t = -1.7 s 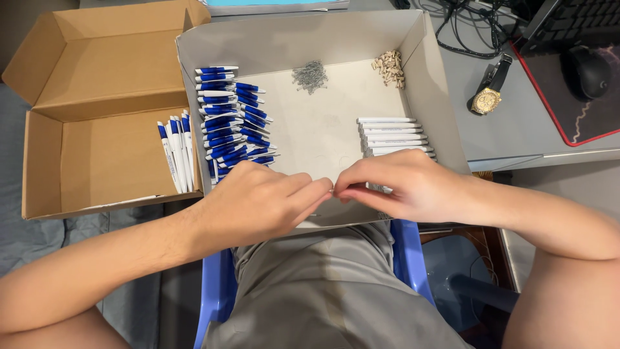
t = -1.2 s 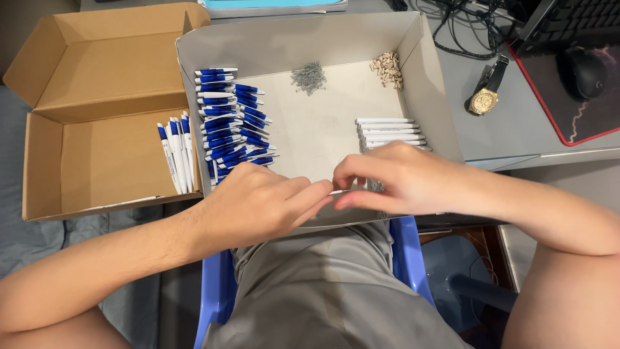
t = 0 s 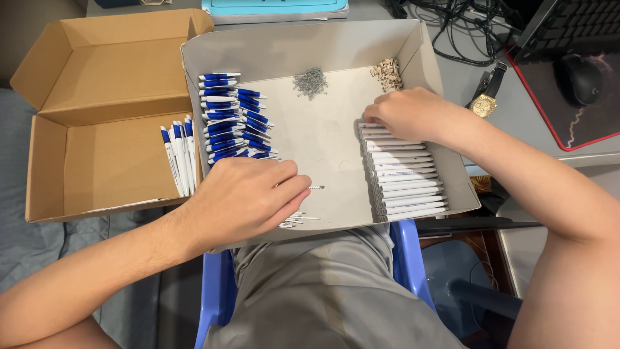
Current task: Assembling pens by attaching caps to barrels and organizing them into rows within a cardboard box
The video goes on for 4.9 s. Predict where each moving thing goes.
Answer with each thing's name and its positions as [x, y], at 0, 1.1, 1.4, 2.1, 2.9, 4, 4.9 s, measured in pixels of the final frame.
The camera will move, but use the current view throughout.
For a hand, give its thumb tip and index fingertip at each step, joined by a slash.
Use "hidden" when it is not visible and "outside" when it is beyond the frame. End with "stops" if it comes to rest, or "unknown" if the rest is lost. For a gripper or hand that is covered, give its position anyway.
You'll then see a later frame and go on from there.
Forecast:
white pen barrel: [376, 125] [382, 104] [372, 122] [351, 173] [357, 184] [336, 180] hidden
ink refill with spring: [312, 187] [314, 182] [318, 180] [324, 175] hidden hidden hidden
left hand: [305, 185]/[284, 194] [304, 184]/[294, 186] [308, 182]/[294, 186] [313, 177]/[305, 177] [332, 184]/[314, 185] [321, 181]/[307, 179] [320, 183]/[305, 179]
right hand: [385, 115]/[373, 124] [388, 109]/[388, 102] [383, 126]/[378, 114] [365, 173]/[356, 168] [360, 125]/[357, 130] [379, 71]/[388, 70] [377, 59]/[379, 50]

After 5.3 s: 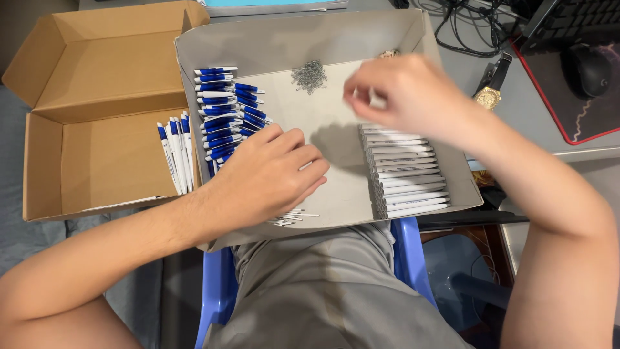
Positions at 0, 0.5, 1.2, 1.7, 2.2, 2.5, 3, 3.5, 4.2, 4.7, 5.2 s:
white pen barrel: hidden [333, 171] [318, 168] [318, 168] [319, 166] [319, 166] hidden hidden [332, 171] stops
left hand: [325, 175]/[306, 172] [328, 167]/[316, 165] [326, 170]/[317, 166] [324, 173]/[315, 170] [323, 171]/[315, 169] [325, 172]/[315, 169] [330, 173]/[317, 172] [320, 184]/[313, 169] [245, 93]/[237, 90] [227, 81]/[239, 90] [227, 83]/[239, 93]
right hand: [348, 96]/[351, 102] [351, 170]/[338, 170] [341, 166]/[338, 171] [337, 166]/[333, 173] [336, 163]/[333, 165] [336, 164]/[332, 165] [338, 165]/[335, 172] [341, 166]/[335, 170] [332, 166]/[338, 162] [335, 164]/[328, 158] [330, 169]/[325, 159]

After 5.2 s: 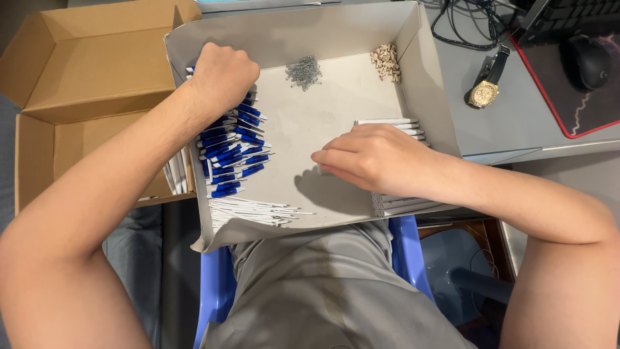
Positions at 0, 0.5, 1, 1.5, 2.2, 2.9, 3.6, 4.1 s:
white pen barrel: [324, 168] [323, 166] [322, 165] hidden hidden [367, 172] [350, 177] hidden
blue pen cap with white clip: hidden hidden hidden [275, 97] [302, 154] [314, 169] [321, 182] hidden
left hand: [220, 80]/[232, 90] [223, 78]/[234, 89] [224, 75]/[234, 84] [264, 100]/[256, 97] [305, 159]/[300, 147] [316, 172]/[310, 160] [318, 187]/[319, 172] [323, 177]/[322, 176]
right hand: [324, 166]/[318, 157] [322, 164]/[319, 156] [323, 165]/[324, 158] [328, 162]/[312, 156] [344, 163]/[326, 153] [335, 174]/[328, 160] [335, 186]/[326, 166] [340, 183]/[325, 160]

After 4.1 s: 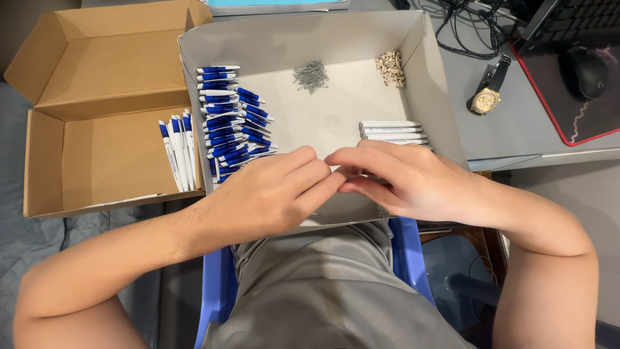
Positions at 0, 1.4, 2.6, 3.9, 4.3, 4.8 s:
left hand: [333, 177]/[332, 175] [315, 201]/[307, 188] [329, 200]/[326, 190] [322, 203]/[316, 183] [326, 201]/[319, 184] [329, 201]/[320, 181]
right hand: [348, 183]/[334, 160] [417, 177]/[401, 174] [433, 161]/[428, 216] [399, 182]/[403, 178] [402, 181]/[405, 178] [404, 180]/[402, 181]

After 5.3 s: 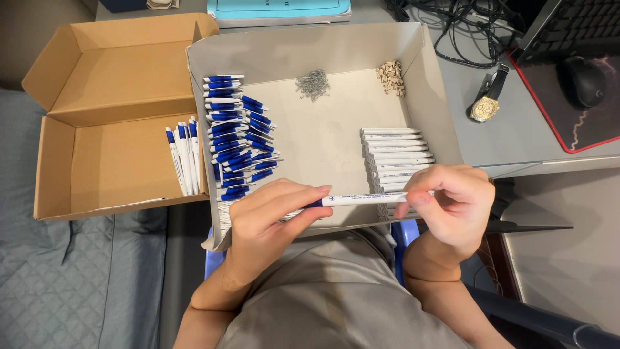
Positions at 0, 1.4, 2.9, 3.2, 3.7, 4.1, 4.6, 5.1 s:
left hand: [331, 211]/[323, 191] [311, 201]/[312, 193] [325, 206]/[321, 193] [325, 202]/[324, 192] [325, 200]/[329, 190] [326, 203]/[328, 192] [316, 204]/[314, 186] [317, 199]/[317, 186]
right hand: [410, 185]/[412, 206] [396, 181]/[397, 178] [408, 186]/[396, 190] [413, 193]/[402, 200] [417, 195]/[414, 221] [418, 196]/[408, 216] [403, 183]/[393, 175] [401, 186]/[399, 181]

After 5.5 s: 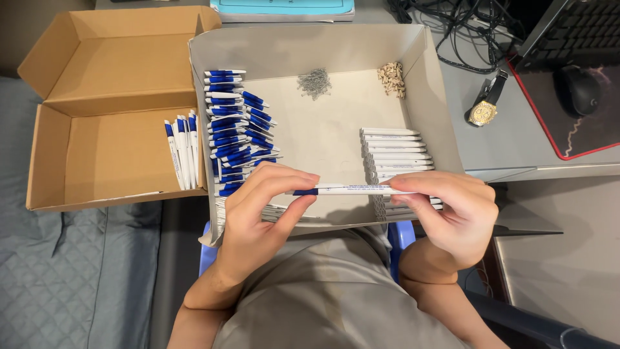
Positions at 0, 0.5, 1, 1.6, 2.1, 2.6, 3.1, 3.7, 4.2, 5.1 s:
white pen barrel: [368, 189] [367, 192] [278, 208] [139, 168] [159, 147] [156, 167] [167, 164] [173, 160] stops
blue pen cap with white clip: [304, 191] [304, 194] [194, 234] [119, 106] [157, 110] [146, 120] [161, 128] stops
left hand: [313, 192]/[314, 184] [311, 195]/[312, 192] [217, 230]/[178, 218] [125, 111]/[95, 108] [155, 125]/[156, 109] [147, 135]/[141, 104] [161, 138]/[158, 116] [151, 150]/[184, 125] [259, 180]/[266, 170] [274, 205]/[266, 204]
right hand: [401, 187]/[398, 188] [398, 191]/[393, 191] [386, 190]/[375, 190] [376, 193]/[367, 188] [375, 193]/[367, 188] [373, 194]/[364, 188] [371, 195]/[365, 189] [382, 190]/[359, 192] [382, 190]/[359, 190] [364, 192]/[353, 187]

